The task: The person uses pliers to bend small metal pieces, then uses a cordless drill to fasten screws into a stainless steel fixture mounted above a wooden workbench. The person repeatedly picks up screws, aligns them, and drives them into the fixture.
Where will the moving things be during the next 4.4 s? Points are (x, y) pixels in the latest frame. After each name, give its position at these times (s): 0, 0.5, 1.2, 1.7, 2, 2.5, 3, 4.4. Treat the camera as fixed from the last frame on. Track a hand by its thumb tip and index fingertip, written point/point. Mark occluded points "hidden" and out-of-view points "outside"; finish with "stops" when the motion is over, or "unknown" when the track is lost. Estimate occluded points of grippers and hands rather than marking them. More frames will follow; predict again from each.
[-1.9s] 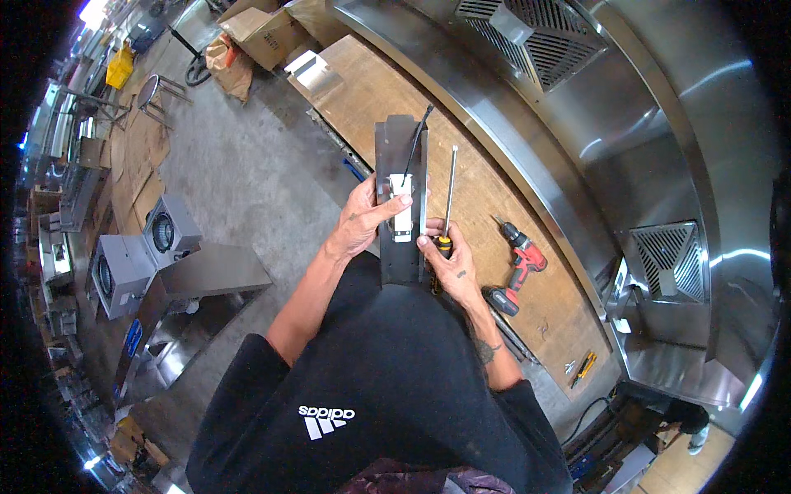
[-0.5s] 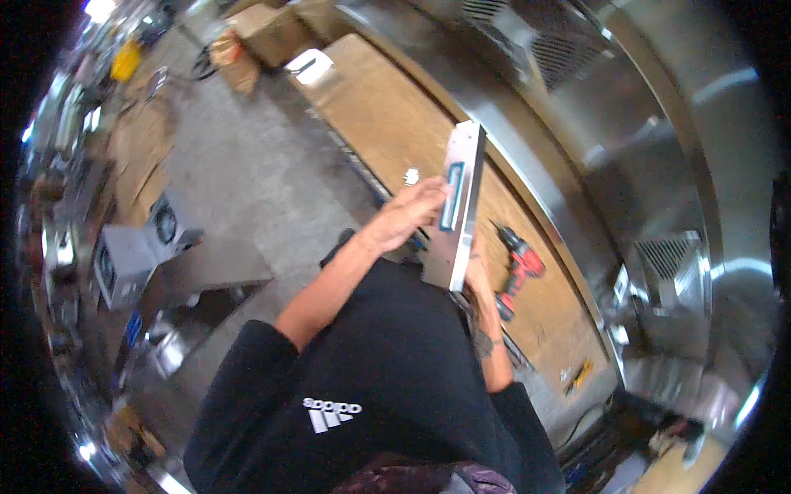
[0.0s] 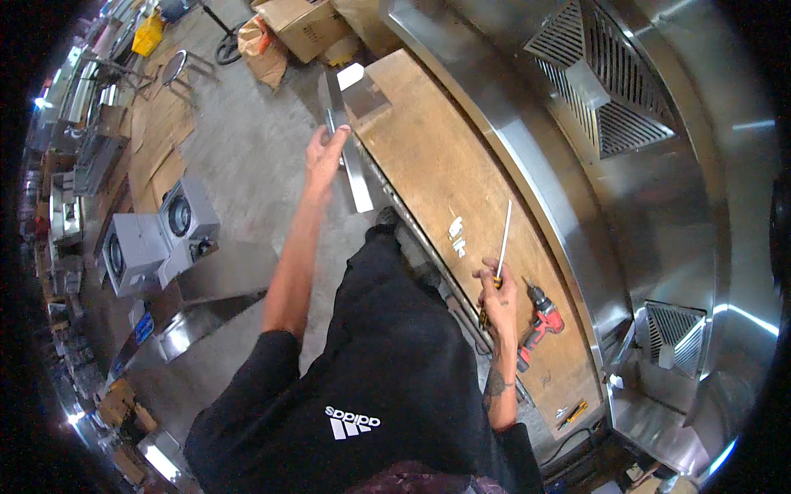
steel control panel with blue display: (342, 141) (368, 99) (393, 162) (406, 167) (407, 165) (412, 174) stops
long screwdriver with yellow-black handle: (499, 267) (476, 266) (466, 280) (471, 315) (487, 350) (436, 327) (448, 322) hidden
left hand: (344, 126)/(343, 132) (369, 110)/(362, 81) (382, 177)/(410, 162) (388, 172)/(419, 162) (414, 188)/(434, 172) (422, 289)/(423, 274) (368, 375)/(362, 373) (360, 361)/(360, 355)
right hand: (485, 270)/(486, 262) (467, 262)/(469, 261) (456, 274)/(462, 275) (459, 313)/(470, 310) (474, 346)/(487, 345) (431, 349)/(439, 329) (444, 319)/(444, 322) (495, 392)/(499, 387)

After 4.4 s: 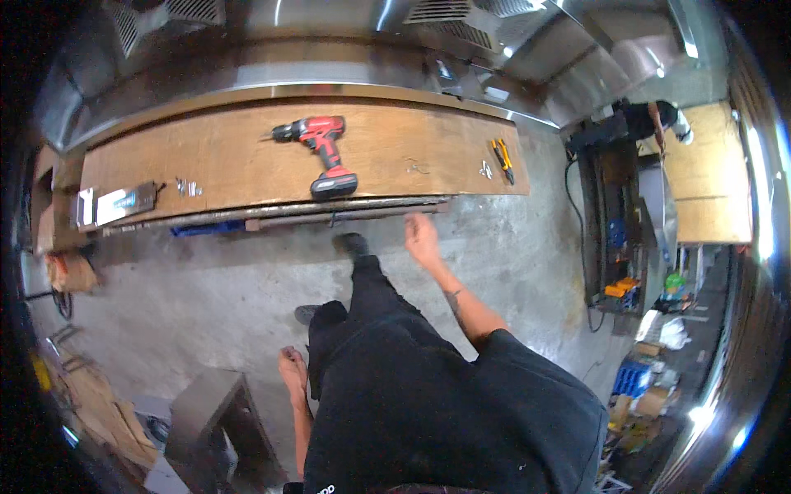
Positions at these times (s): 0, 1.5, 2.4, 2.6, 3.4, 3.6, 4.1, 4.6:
yellow and black pliers: (503, 161) (501, 163) (469, 172) (458, 170) (485, 162) (486, 161) (491, 162) (480, 172)
small metal clip: hidden (395, 163) (454, 149) (450, 142) (446, 135) (452, 135) (460, 136) (457, 149)
left hand: (295, 351)/(292, 348) (391, 164)/(391, 155) (458, 151)/(454, 152) (453, 149)/(450, 150) (447, 140)/(442, 135) (448, 141)/(444, 137) (463, 136)/(458, 142) (471, 147)/(455, 161)
right hand: (404, 231)/(402, 223) (490, 154)/(500, 141) (469, 190)/(465, 166) (461, 188)/(454, 171) (490, 157)/(470, 170) (489, 157)/(479, 171) (494, 157)/(484, 173) (478, 177)/(473, 184)

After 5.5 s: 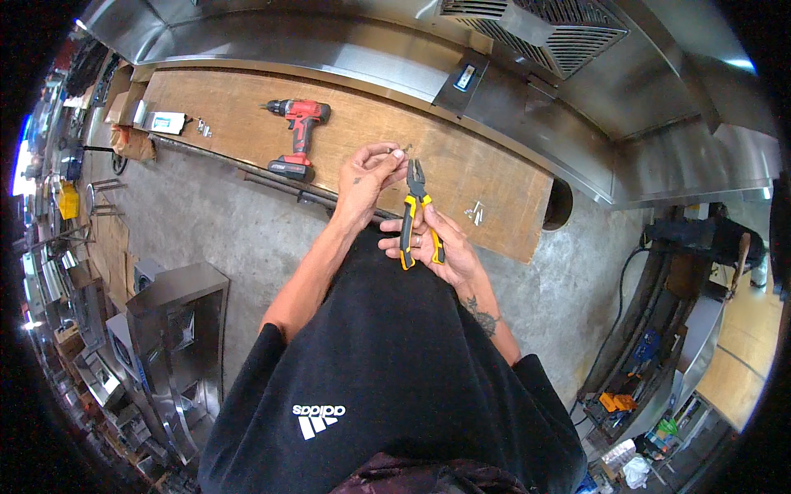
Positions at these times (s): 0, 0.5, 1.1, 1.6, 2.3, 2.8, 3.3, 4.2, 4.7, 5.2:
yellow and black pliers: (419, 209) (424, 203) (426, 210) (423, 213) (460, 226) (463, 231) (444, 221) (428, 214) stops
small metal clip: (404, 149) (408, 156) (406, 165) (407, 172) (426, 193) hidden hidden hidden hidden hidden
small metal clip: hidden hidden hidden hidden (382, 180) (383, 175) (410, 178) (408, 159) (412, 164) (413, 164)
left hand: (398, 154)/(396, 147) (405, 161)/(404, 153) (418, 170)/(406, 184) (421, 179)/(406, 192) (426, 194)/(423, 192) (386, 187)/(390, 179) (410, 184)/(405, 179) (397, 160)/(402, 161) (404, 162)/(406, 165) (404, 159)/(405, 165)
right hand: (433, 203)/(410, 219) (439, 198)/(425, 216) (438, 204)/(420, 216) (422, 212)/(415, 217) (464, 218)/(449, 229) (466, 224)/(453, 234) (451, 217)/(434, 225) (439, 212)/(416, 216) (440, 206)/(416, 211) (443, 205)/(422, 216)

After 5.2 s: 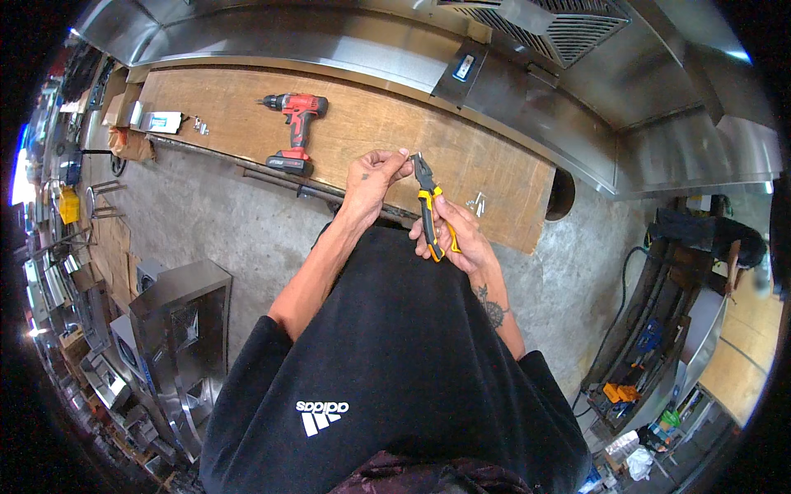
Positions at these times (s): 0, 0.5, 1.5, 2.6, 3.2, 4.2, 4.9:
yellow and black pliers: (431, 201) (434, 199) (430, 205) (432, 201) (441, 200) (435, 202) (448, 207)
small metal clip: (413, 156) (411, 157) (416, 159) (420, 143) (417, 152) (418, 167) (374, 172)
left hand: (403, 150)/(405, 157) (404, 144)/(407, 157) (416, 159)/(407, 171) (414, 151)/(413, 143) (421, 159)/(418, 156) (416, 169)/(415, 169) (367, 168)/(364, 180)
right hand: (444, 196)/(423, 208) (450, 194)/(433, 210) (440, 203)/(423, 211) (448, 198)/(422, 211) (456, 195)/(437, 207) (446, 195)/(429, 208) (454, 201)/(445, 211)

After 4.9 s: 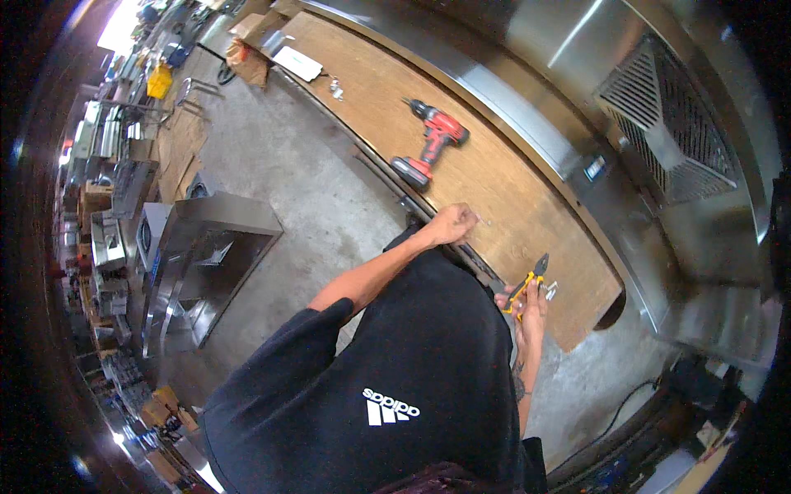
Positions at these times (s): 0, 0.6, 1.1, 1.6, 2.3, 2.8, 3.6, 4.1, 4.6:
yellow and black pliers: (529, 283) (474, 222) (408, 163) (403, 149) (342, 105) (346, 107) (349, 120) (346, 109) (350, 103)
small metal clip: hidden hidden hidden (334, 82) (346, 77) (344, 80) (343, 88) (352, 78) (353, 71)
left hand: (476, 214)/(466, 222) (334, 97)/(329, 99) (339, 91)/(339, 91) (334, 91)/(336, 85) (338, 80)/(347, 81) (339, 81)/(350, 88) (339, 80)/(346, 97) (349, 75)/(358, 75) (349, 73)/(354, 70)
right hand: (537, 280)/(524, 284) (477, 215)/(469, 225) (410, 156)/(406, 168) (403, 143)/(401, 155) (347, 102)/(337, 110) (355, 101)/(343, 112) (351, 115)/(344, 128) (354, 104)/(337, 114) (360, 101)/(341, 107)

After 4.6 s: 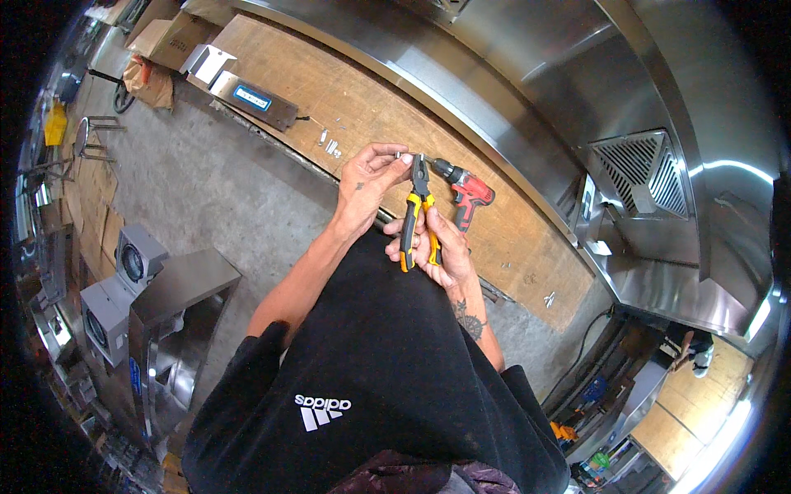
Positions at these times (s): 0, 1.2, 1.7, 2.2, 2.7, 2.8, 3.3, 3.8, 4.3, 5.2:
yellow and black pliers: (420, 207) (414, 215) (408, 212) (404, 204) (410, 204) (412, 206) (408, 223) (403, 222) (397, 207) (405, 215)
small metal clip: (410, 156) (396, 172) (362, 161) (388, 163) (387, 163) (389, 165) (393, 182) (389, 181) (379, 173) (306, 137)
left hand: (406, 160)/(403, 149) (392, 171)/(392, 166) (354, 160)/(357, 158) (381, 166)/(382, 159) (385, 164)/(386, 157) (387, 168)/(390, 162) (403, 188)/(370, 197) (397, 187)/(380, 197) (377, 174)/(377, 172) (304, 134)/(303, 143)
right hand: (438, 208)/(407, 210) (428, 209)/(403, 216) (423, 211)/(395, 221) (419, 202)/(393, 214) (424, 200)/(406, 213) (425, 204)/(407, 216) (417, 220)/(402, 226) (405, 221)/(398, 231) (409, 201)/(391, 211) (415, 210)/(395, 222)

